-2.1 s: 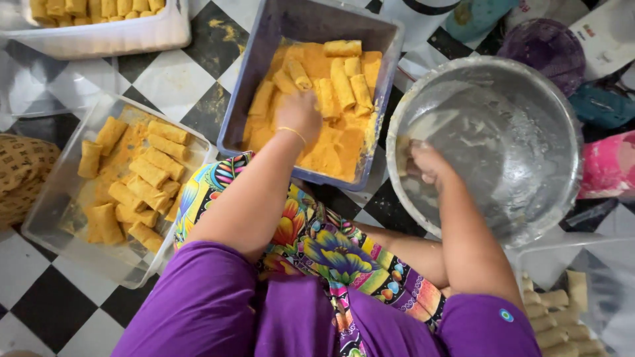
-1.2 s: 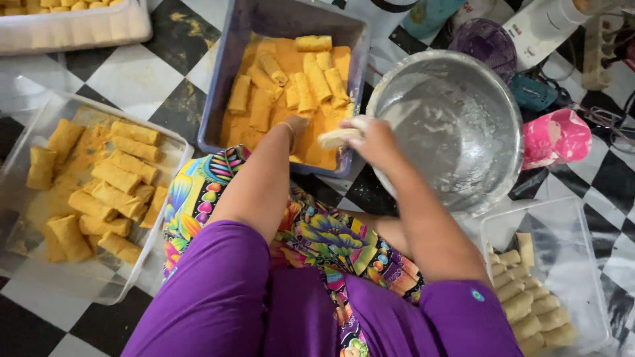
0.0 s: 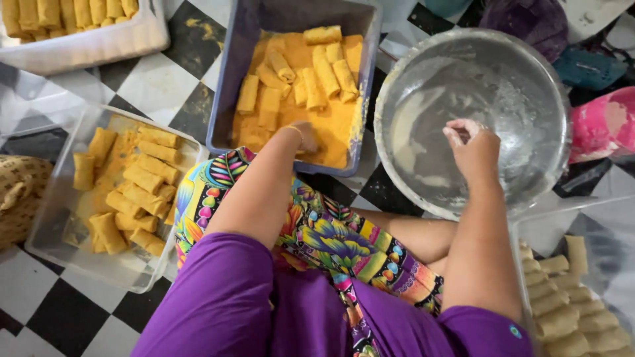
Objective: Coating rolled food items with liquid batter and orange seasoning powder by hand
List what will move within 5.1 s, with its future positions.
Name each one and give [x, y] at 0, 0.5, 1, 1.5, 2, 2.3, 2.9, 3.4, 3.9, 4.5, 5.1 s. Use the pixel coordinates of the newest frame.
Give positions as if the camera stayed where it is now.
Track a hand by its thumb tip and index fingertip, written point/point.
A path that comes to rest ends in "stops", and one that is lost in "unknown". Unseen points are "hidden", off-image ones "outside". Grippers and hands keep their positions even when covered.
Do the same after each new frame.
pale battered roll: [294, 102] [269, 87] stops
orange coated roll: [281, 65] [281, 65] [296, 44] [300, 151] [317, 139] [304, 148] [326, 126] hidden hidden [287, 88] [287, 88]
orange coated roll: [322, 35] [322, 35] [322, 35] [322, 35] [322, 35] [322, 35] [322, 35] [322, 35] [329, 32] [324, 104] [321, 137]
left hand: [311, 156]/[310, 147] [268, 59]/[252, 55] [291, 58]/[285, 40] [319, 146]/[318, 139] [337, 130]/[335, 120] [310, 152]/[307, 136] [329, 151]/[324, 123] [297, 69]/[285, 58] [325, 42]/[314, 26] [323, 117]/[316, 99] [317, 137]/[319, 126]
right hand: [444, 135]/[448, 132] [444, 136]/[447, 130] [446, 134]/[448, 126] [450, 133]/[450, 125] [449, 135]/[450, 126] [443, 138]/[443, 128] [443, 139]/[443, 128] [450, 137]/[451, 126] [443, 138]/[442, 127] [445, 132]/[446, 120] [450, 130]/[452, 119]

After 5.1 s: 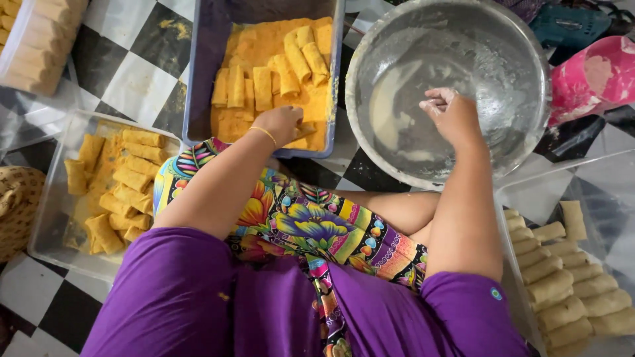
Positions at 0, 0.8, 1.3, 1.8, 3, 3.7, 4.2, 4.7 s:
orange coated roll: [301, 132] [316, 145] [296, 131] [296, 131] [296, 131] [298, 124] [276, 71] hidden
left hand: [296, 132]/[297, 121] [322, 146]/[333, 146] [318, 110]/[320, 98] [309, 110]/[312, 102] [260, 132]/[257, 128] [292, 120]/[282, 119] [285, 85]/[272, 68] [297, 97]/[291, 66]
right hand: [426, 109]/[428, 97] [429, 111]/[432, 100] [428, 115]/[430, 103] [426, 117]/[428, 105] [423, 121]/[425, 110] stops

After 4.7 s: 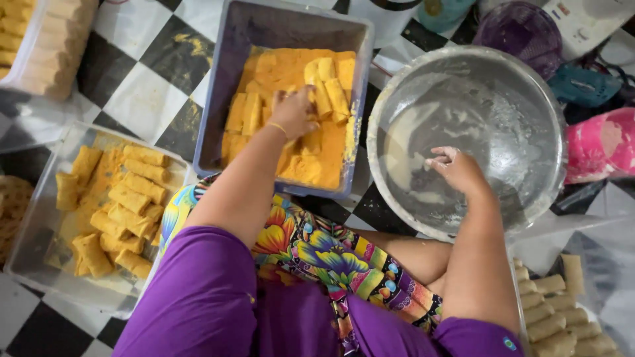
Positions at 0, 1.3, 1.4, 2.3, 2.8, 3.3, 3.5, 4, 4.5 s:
orange coated roll: hidden [258, 136] [258, 135] [90, 167] [109, 177] stops
left hand: [314, 127]/[312, 98] [288, 130]/[280, 128] [288, 121]/[284, 124] [112, 179]/[95, 179] [274, 91]/[258, 87] [296, 124]/[267, 114] [298, 145]/[275, 124] [301, 143]/[287, 120] [285, 113]/[286, 109]

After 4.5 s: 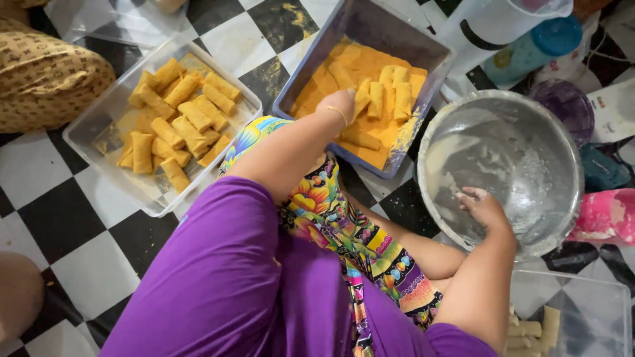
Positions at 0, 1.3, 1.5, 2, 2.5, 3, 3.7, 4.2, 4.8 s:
orange coated roll: [375, 100] [375, 100] [375, 100] [375, 100] [375, 100] [375, 100] [375, 100] [387, 105] [374, 49]
left hand: [347, 105]/[348, 102] [339, 127]/[328, 118] [360, 119]/[349, 100] [372, 123]/[360, 102] [341, 78]/[336, 59] [220, 73]/[197, 52] [362, 92]/[365, 88] [389, 126]/[384, 100] [376, 58]/[367, 34]
right hand: [459, 197]/[464, 190] [463, 205]/[466, 198] [463, 209]/[467, 203] [460, 204]/[469, 199] [466, 201]/[471, 195] [463, 196]/[469, 192] [457, 204]/[467, 201] [455, 201]/[464, 196] [461, 193]/[466, 188]

